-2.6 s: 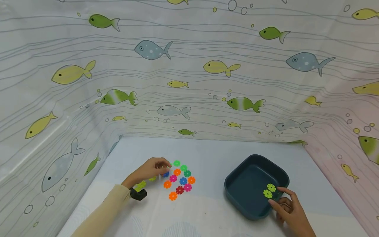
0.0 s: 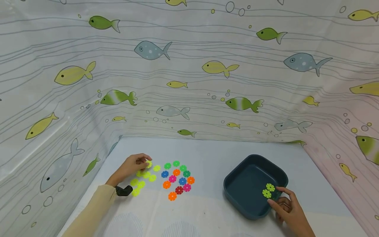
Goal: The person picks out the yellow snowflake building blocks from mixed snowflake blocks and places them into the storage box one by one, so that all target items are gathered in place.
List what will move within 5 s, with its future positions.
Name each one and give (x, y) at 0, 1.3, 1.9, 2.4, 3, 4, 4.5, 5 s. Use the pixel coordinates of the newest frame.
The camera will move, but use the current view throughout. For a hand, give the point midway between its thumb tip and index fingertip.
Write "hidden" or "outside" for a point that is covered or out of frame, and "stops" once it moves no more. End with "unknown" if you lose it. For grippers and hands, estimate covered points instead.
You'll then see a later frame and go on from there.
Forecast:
yellow snowflake block: (149, 164) (170, 163) (181, 163) (194, 165) (211, 170) (230, 176) (242, 178) (251, 182)
left hand: (146, 163) (167, 164) (179, 165) (191, 167) (208, 170) (229, 177) (240, 180) (249, 183)

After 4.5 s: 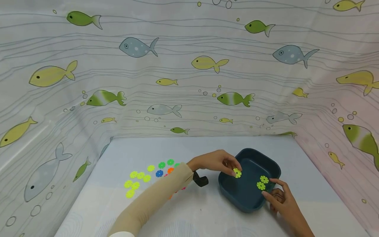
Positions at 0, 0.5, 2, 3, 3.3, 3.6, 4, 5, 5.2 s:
yellow snowflake block: (237, 173) (246, 176) (256, 189) (256, 193) stops
left hand: (235, 174) (244, 177) (255, 190) (253, 192) (255, 190) (253, 185) (242, 179) (193, 173) (183, 173)

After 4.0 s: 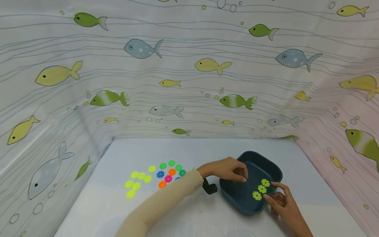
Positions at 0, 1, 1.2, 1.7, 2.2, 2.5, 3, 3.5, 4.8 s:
left hand: (243, 182) (194, 174) (185, 174) (164, 174) (150, 175) (145, 176) (136, 179) (127, 190) (126, 195)

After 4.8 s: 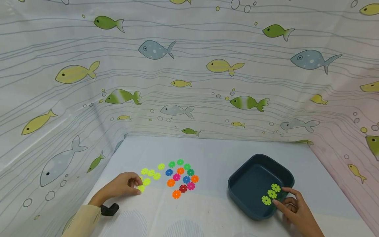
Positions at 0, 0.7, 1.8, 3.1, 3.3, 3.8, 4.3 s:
yellow snowflake block: (140, 189) (142, 184) (159, 171) (181, 167) (185, 167) (195, 167) (206, 168)
left hand: (136, 190) (138, 184) (156, 171) (178, 168) (181, 168) (191, 168) (203, 169)

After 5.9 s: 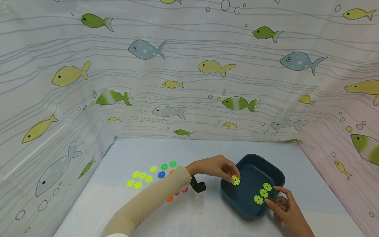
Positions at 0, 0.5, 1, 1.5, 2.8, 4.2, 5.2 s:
yellow snowflake block: (236, 180) (241, 186) (248, 190) (252, 196) (253, 206) stops
left hand: (233, 182) (240, 187) (247, 190) (251, 196) (251, 207) (235, 180) (190, 172)

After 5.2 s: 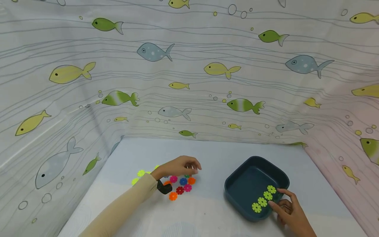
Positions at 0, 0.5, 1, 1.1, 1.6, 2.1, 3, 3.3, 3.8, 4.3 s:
yellow snowflake block: (157, 167) (157, 167) (157, 167) (157, 167) (157, 167) (157, 167) (159, 169) (158, 168) (159, 167) (166, 165)
left hand: (195, 172) (174, 170) (157, 170) (154, 171) (151, 169) (154, 169) (155, 170) (154, 170) (156, 167) (163, 165)

